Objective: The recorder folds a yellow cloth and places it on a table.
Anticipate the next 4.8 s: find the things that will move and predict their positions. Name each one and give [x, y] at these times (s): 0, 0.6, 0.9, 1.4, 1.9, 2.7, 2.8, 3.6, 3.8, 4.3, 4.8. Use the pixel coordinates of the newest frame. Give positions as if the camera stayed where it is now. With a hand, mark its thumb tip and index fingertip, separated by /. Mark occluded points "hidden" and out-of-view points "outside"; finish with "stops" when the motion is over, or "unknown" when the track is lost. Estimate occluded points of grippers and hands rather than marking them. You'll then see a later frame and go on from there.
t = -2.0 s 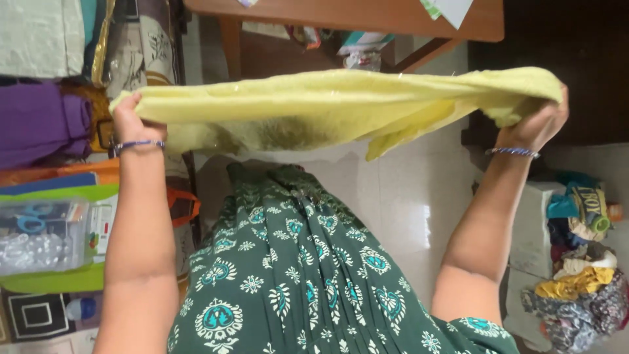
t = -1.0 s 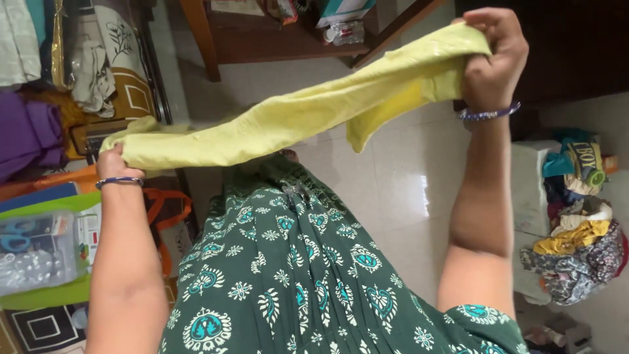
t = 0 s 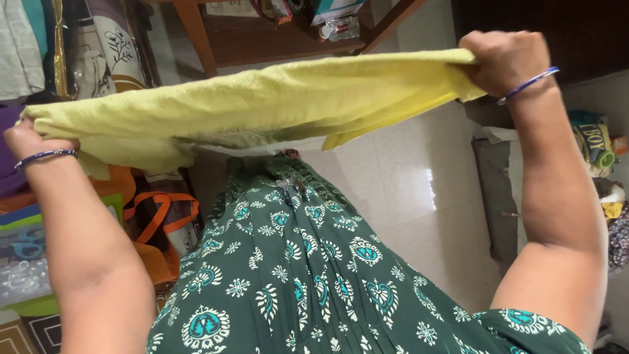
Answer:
yellow cloth: [260, 100] [304, 84] [308, 79] [337, 78] [351, 56] [323, 79] [299, 90] [312, 72] [327, 69] [331, 75] [323, 92]
left hand: [26, 108]/[36, 95] [67, 85]/[78, 70] [88, 101]/[102, 89] [318, 94]/outside [364, 4]/outside [143, 17]/[140, 10] [137, 26]/[141, 11] unknown
right hand: [466, 58]/[476, 52] [544, 27]/[533, 16] [532, 44]/[513, 31] [381, 23]/[372, 9] [337, 106]/[337, 99] [473, 75]/[471, 61] [464, 89]/[458, 75] [536, 29]/[509, 9] [565, 12]/outside [500, 64]/[490, 46] [507, 83]/[499, 71]

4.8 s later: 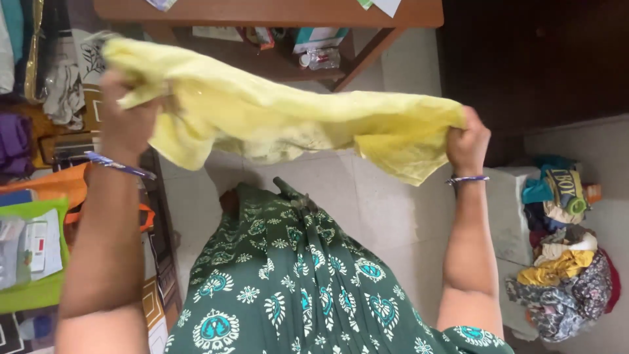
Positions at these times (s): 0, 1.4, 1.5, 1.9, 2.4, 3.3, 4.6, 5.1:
yellow cloth: [280, 113] [337, 136] [340, 137] [439, 141] [301, 180] [367, 188] hidden hidden
left hand: [176, 80]/[169, 68] [340, 155]/[322, 118] [327, 155]/[320, 127] [277, 147]/[281, 139] [378, 188]/[379, 172] [237, 170]/[234, 165] unknown
right hand: [462, 120]/[454, 109] [348, 110]/[346, 106] [358, 112]/[355, 105] [604, 119]/[586, 102] [376, 193]/[373, 166] [457, 199]/[460, 192] unknown

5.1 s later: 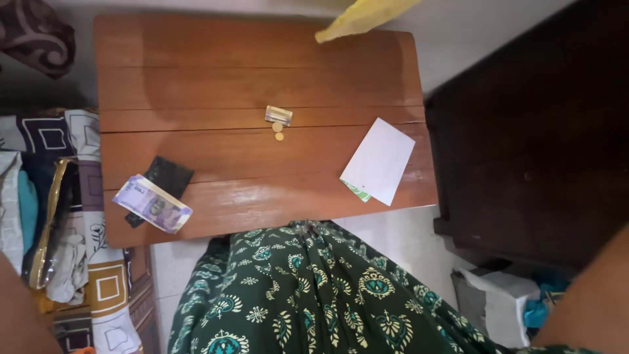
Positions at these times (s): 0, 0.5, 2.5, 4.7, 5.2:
yellow cloth: hidden [311, 45] [264, 62] [290, 12] outside

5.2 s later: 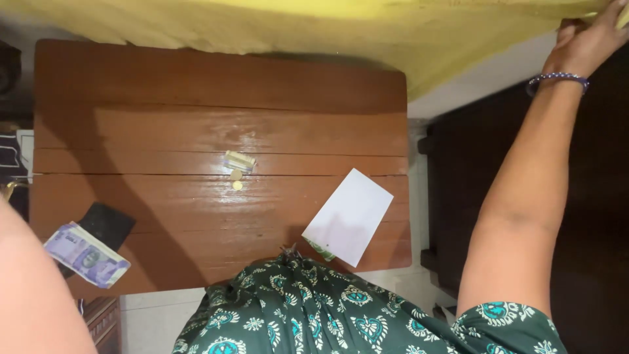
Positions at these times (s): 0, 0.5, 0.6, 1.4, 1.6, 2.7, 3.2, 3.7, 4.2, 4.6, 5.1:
yellow cloth: [295, 28] [228, 114] [226, 124] [223, 133] [220, 133] [209, 123] [203, 143] [187, 174] [188, 207] [152, 239] [173, 232]
right hand: [624, 1]/outside [477, 143]/[467, 141] [462, 163]/[451, 161] [403, 172]/[398, 168] [365, 176]/[364, 176] [318, 134]/[313, 134] [321, 160]/[313, 156] [319, 201]/[309, 194] [320, 230]/[312, 219] [318, 251]/[310, 238] [314, 248]/[304, 238]

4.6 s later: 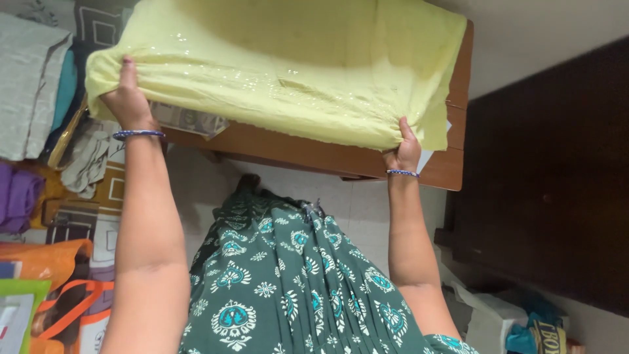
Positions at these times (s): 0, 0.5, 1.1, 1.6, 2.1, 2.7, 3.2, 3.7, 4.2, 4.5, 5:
yellow cloth: [280, 67] [287, 79] [307, 80] [296, 78] [291, 92] [288, 99] [292, 98] [287, 89] [290, 84] [288, 95] [283, 136]
left hand: [125, 59]/[122, 55] [138, 87]/[139, 86] [168, 81]/[171, 85] [147, 90]/[149, 86] [137, 118]/[140, 113] [137, 139]/[141, 132] [131, 155]/[132, 143] [193, 144]/[194, 154] [212, 147]/[219, 145] [209, 165]/[214, 164] [202, 212]/[207, 207]
right hand: [405, 117]/[395, 111] [398, 119]/[387, 114] [417, 116]/[405, 109] [404, 130]/[394, 123] [379, 152]/[378, 147] [365, 164]/[368, 161] [362, 174]/[364, 171] [378, 178]/[373, 177] [379, 179]/[374, 176] [377, 193]/[373, 191] [373, 232]/[368, 228]

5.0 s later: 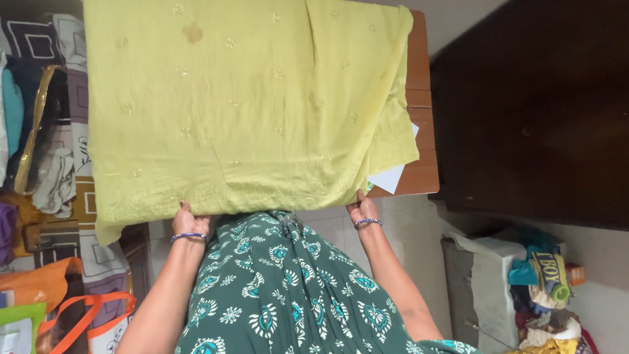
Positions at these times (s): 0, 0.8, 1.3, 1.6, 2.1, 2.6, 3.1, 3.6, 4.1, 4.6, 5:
yellow cloth: [248, 106] [241, 104] [241, 104] [250, 109] [279, 117] [299, 121] [302, 109] [303, 107] [325, 118] [315, 118] [314, 115]
left hand: [182, 200]/[188, 195] [236, 220]/[241, 221] [310, 195]/[310, 185] [353, 193]/[347, 184] [408, 190]/[394, 175] [418, 203]/[413, 170] [446, 208]/[446, 176] [458, 191]/[462, 174] [454, 175]/[451, 171] [450, 164]/[445, 164] [455, 161]/[446, 163]
right hand: [360, 188]/[355, 186] [395, 196]/[399, 196] [407, 160]/[409, 159] [409, 148]/[420, 142] [440, 142]/[437, 142] [468, 181]/[469, 181] [452, 182]/[450, 182] [455, 179]/[451, 178] [500, 154]/[492, 155] [471, 97]/[463, 99] [437, 39]/[433, 39]

